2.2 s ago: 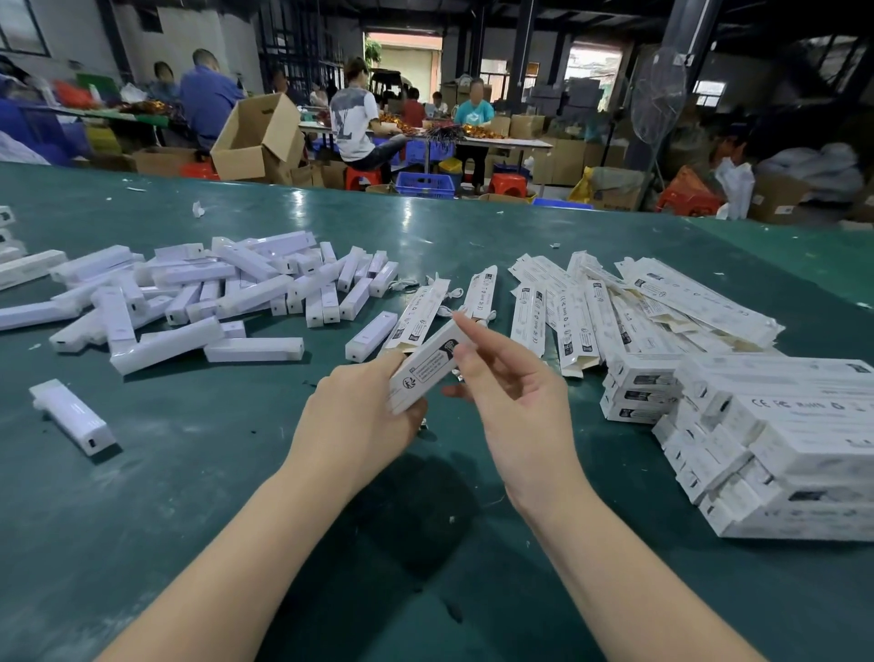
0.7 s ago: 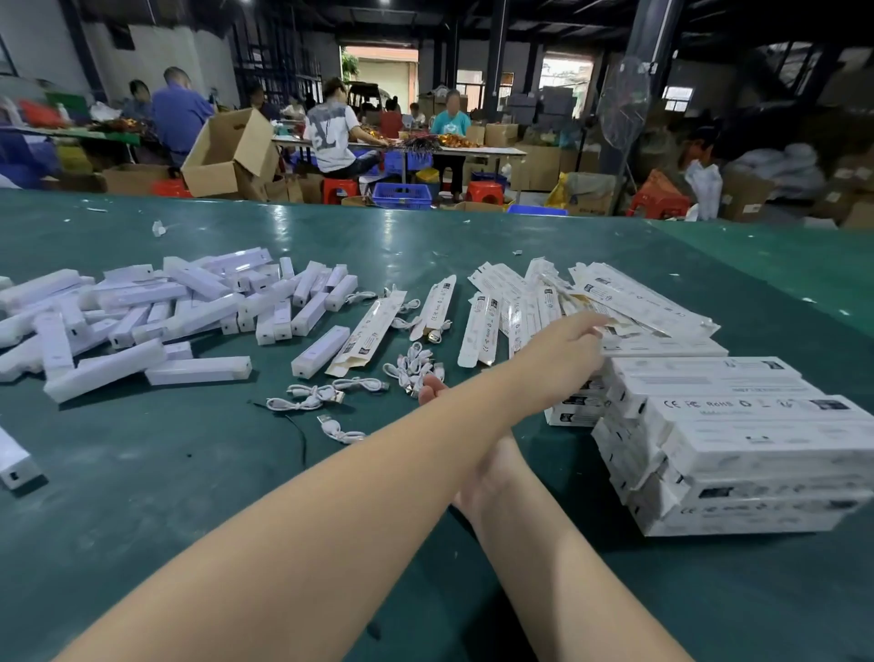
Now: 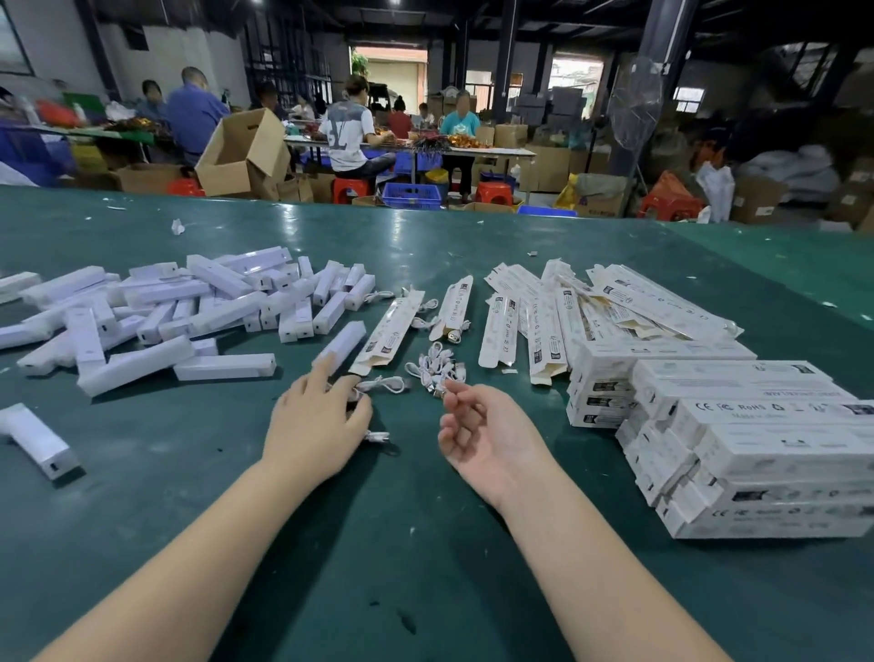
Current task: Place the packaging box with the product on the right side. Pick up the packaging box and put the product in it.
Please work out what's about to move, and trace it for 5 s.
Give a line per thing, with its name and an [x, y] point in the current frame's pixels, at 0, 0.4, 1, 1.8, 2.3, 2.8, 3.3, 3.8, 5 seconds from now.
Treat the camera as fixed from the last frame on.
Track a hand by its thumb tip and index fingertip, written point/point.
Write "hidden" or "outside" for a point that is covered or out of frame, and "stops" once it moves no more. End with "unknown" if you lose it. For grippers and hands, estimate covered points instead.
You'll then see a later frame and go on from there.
white printed packaging box: [498, 332] [498, 332] [498, 332] [481, 324] [274, 342] [261, 350] [267, 350] [266, 351] [293, 366]
left hand: [362, 398]/[356, 385] [368, 364]/[362, 361] [347, 376]/[337, 375] [331, 356]/[340, 378] [311, 305]/[342, 302] [278, 305]/[312, 324] [285, 304]/[320, 328] [282, 303]/[318, 328] [324, 325]/[338, 347]
right hand: [449, 403]/[437, 387] [461, 395]/[451, 379] [473, 382]/[453, 371] [510, 364]/[510, 337] [368, 373]/[345, 372] [344, 390]/[343, 369] [336, 390]/[327, 385] [342, 380]/[330, 395] [303, 414]/[346, 355]

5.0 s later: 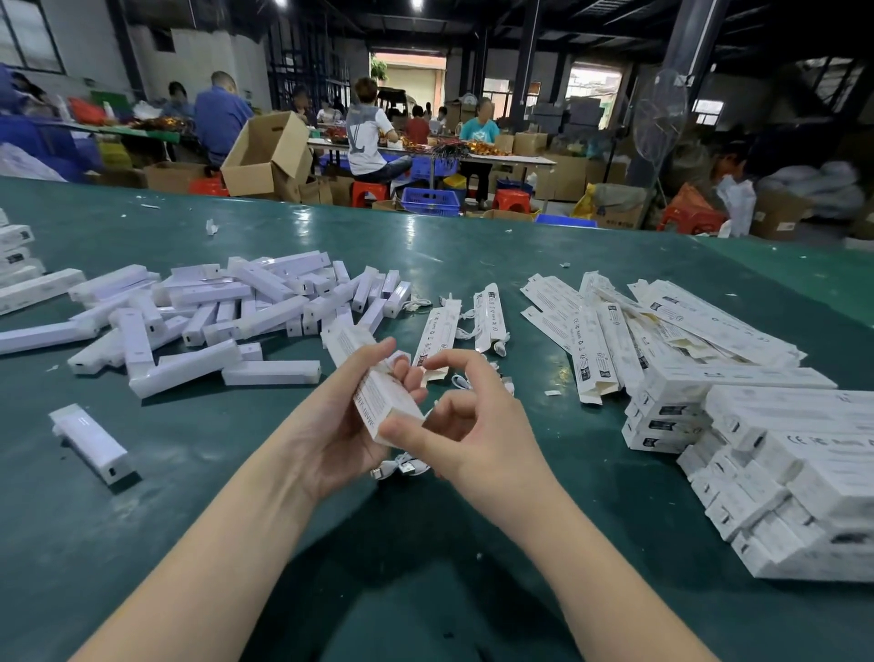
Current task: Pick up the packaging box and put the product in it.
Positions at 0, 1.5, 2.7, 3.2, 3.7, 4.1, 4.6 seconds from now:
white printed packaging box: [371, 382] [403, 356] [413, 384] [411, 386] [351, 355] [371, 387] [378, 401]
white LED light bar: hidden [542, 346] [523, 345] hidden hidden hidden hidden
coiled white USB cable: [402, 467] [402, 467] [402, 467] [402, 467] [412, 459] [435, 387] [430, 415]
left hand: [399, 340]/[412, 363] [409, 380]/[381, 375] [399, 415]/[379, 406] [411, 414]/[401, 398] [372, 366]/[363, 377] [427, 374]/[418, 381] [433, 409]/[428, 406]
right hand: [385, 434]/[419, 371] [538, 311]/[582, 301] [517, 335]/[547, 304] [479, 357]/[480, 344] [448, 461]/[424, 428] [433, 397]/[434, 392] [412, 440]/[408, 389]

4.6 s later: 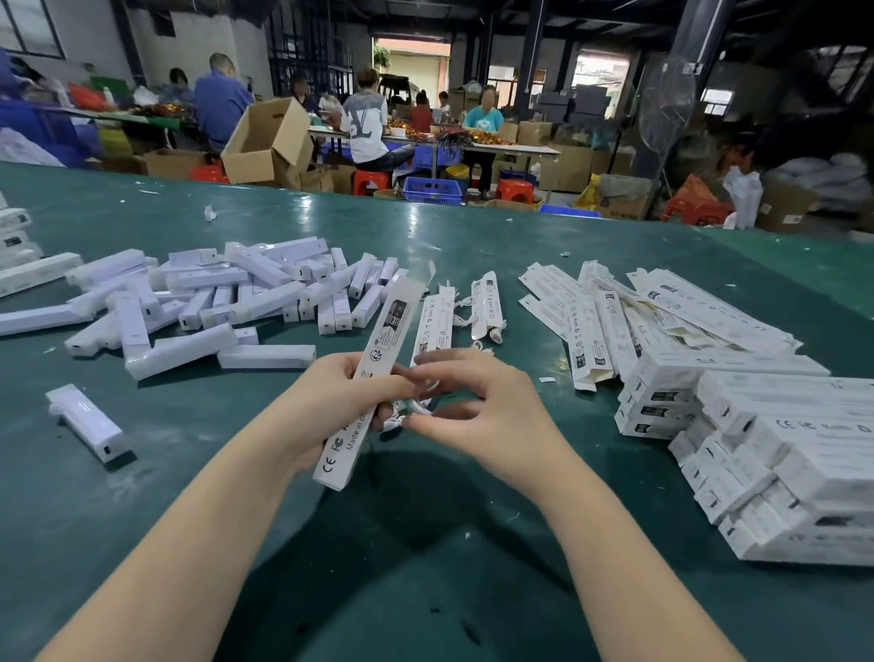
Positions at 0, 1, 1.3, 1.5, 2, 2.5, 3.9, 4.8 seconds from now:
white printed packaging box: [370, 382] [386, 377] [388, 384] [386, 383] [389, 386] [389, 391] [394, 362] [396, 372]
coiled white USB cable: [421, 396] [479, 352] [474, 365] [473, 367] hidden hidden hidden hidden
left hand: [425, 391]/[420, 388] [412, 385]/[378, 381] [416, 389]/[387, 380] [416, 389]/[379, 386] [419, 390]/[388, 382] [422, 399]/[389, 394] [416, 377]/[406, 378] [404, 384]/[385, 376]
right hand: [404, 421]/[400, 370] [476, 352]/[490, 338] [472, 369]/[483, 359] [477, 375]/[488, 364] [472, 366]/[483, 360] [462, 369]/[469, 365] [422, 364]/[423, 311] [470, 333]/[460, 321]

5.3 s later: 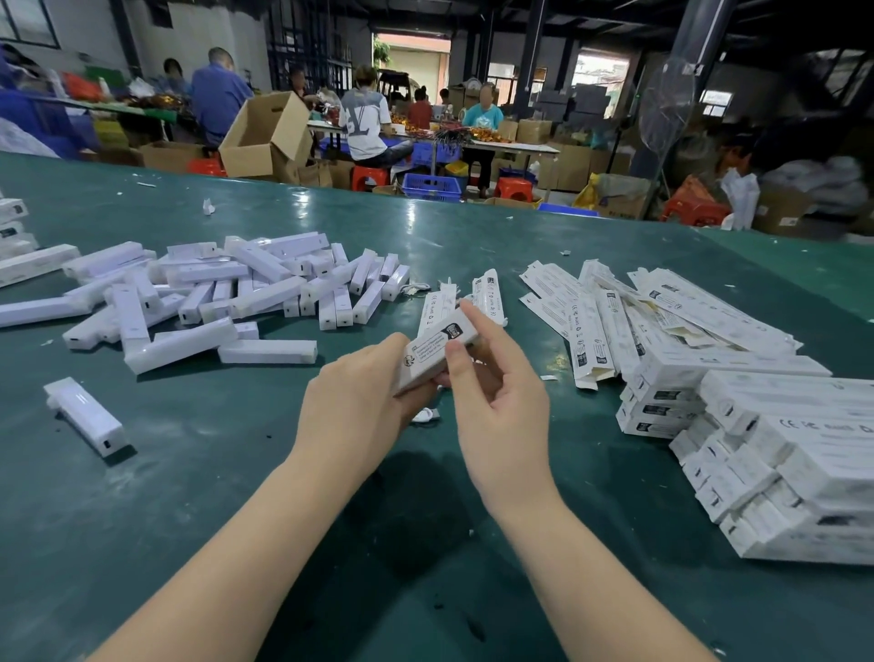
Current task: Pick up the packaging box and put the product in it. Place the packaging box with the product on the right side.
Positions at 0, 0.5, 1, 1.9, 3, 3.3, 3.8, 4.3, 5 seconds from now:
white printed packaging box: [417, 362] [518, 327] [713, 337] [761, 365] stops
white printed packaging box: [436, 308] [436, 308] [436, 308] [436, 308] [365, 317] [323, 322] [336, 334] [350, 344] [351, 343]
left hand: [436, 371]/[398, 368] [452, 387]/[467, 330] [465, 392]/[472, 351] [392, 397]/[400, 403] [397, 348]/[401, 365] [390, 319]/[408, 323] [365, 309]/[385, 315] [379, 320]/[381, 319] [354, 304]/[378, 310]
right hand: [452, 340]/[460, 297] [427, 355]/[419, 356] [607, 309]/[618, 307] [514, 367]/[493, 365] [442, 334]/[421, 354] [443, 362]/[428, 368] [422, 369]/[428, 369] [412, 381]/[422, 378] [403, 372]/[397, 372]

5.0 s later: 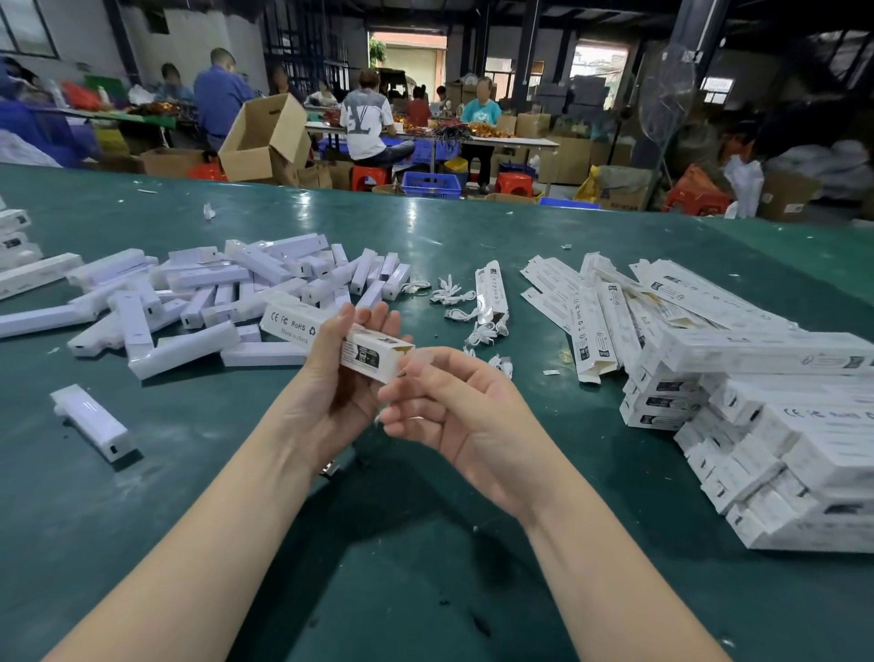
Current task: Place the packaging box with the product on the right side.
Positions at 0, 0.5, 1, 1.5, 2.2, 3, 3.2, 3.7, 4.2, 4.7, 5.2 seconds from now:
white printed packaging box: [336, 338] [343, 336] [350, 337] [367, 324] [349, 322] [335, 350] [334, 344] [339, 343] [343, 335] [348, 327] [369, 319]
left hand: [351, 303]/[376, 308] [367, 305]/[383, 312] [371, 311]/[382, 319] [391, 310]/[401, 326] [378, 308]/[375, 334] [374, 325]/[379, 337] [379, 329]/[383, 341] [383, 332]/[389, 345] [390, 325]/[400, 342] [392, 323]/[403, 341] [406, 337]/[407, 334]
right hand: [400, 368]/[395, 369] [406, 371]/[414, 359] [403, 375]/[415, 359] [356, 410]/[420, 384] [354, 413]/[392, 337] [363, 412]/[363, 402] [370, 421]/[366, 422] [377, 431]/[361, 418] [378, 400]/[407, 395] [381, 406]/[402, 383] [369, 417]/[405, 388]

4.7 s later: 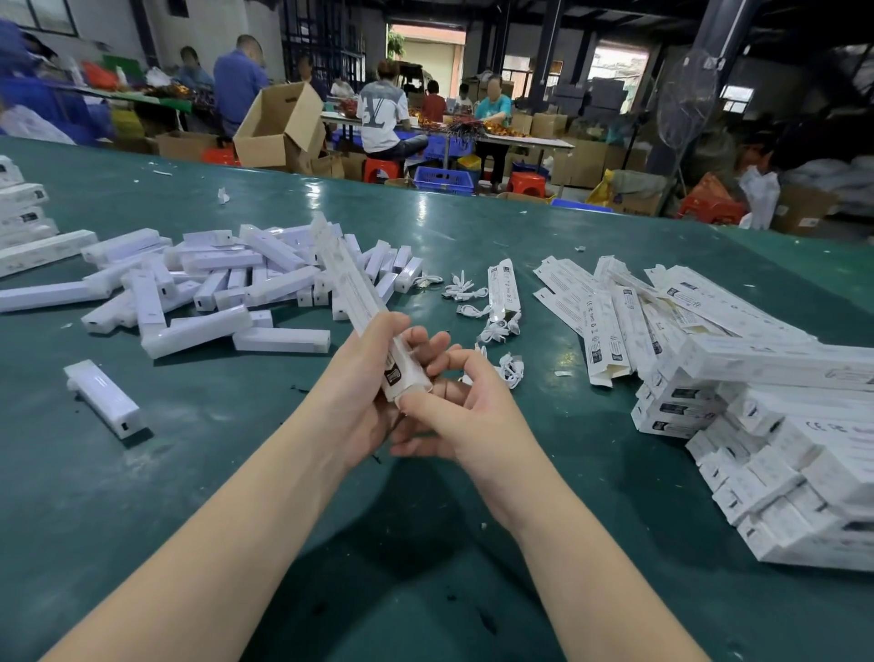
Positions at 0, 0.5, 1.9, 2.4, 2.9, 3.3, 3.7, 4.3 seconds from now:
white printed packaging box: [370, 314] [390, 307] [434, 303] [439, 300] [363, 333] [381, 287] [407, 324] [364, 329]
white LED light bar: [281, 341] [281, 341] [285, 339] [409, 402] [410, 402] [448, 391] [534, 331] [511, 338]
left hand: [410, 314]/[421, 333] [424, 329]/[425, 325] [323, 360]/[323, 331] [417, 356]/[443, 361] [390, 295]/[390, 321] [392, 301]/[369, 324] [425, 344]/[397, 340] [364, 349]/[380, 328]
right hand: [397, 397]/[418, 375] [384, 407]/[421, 380] [441, 378]/[442, 363] [446, 374]/[448, 356] [453, 410]/[432, 368] [470, 394]/[465, 381] [553, 326]/[559, 319] [527, 318]/[535, 313]

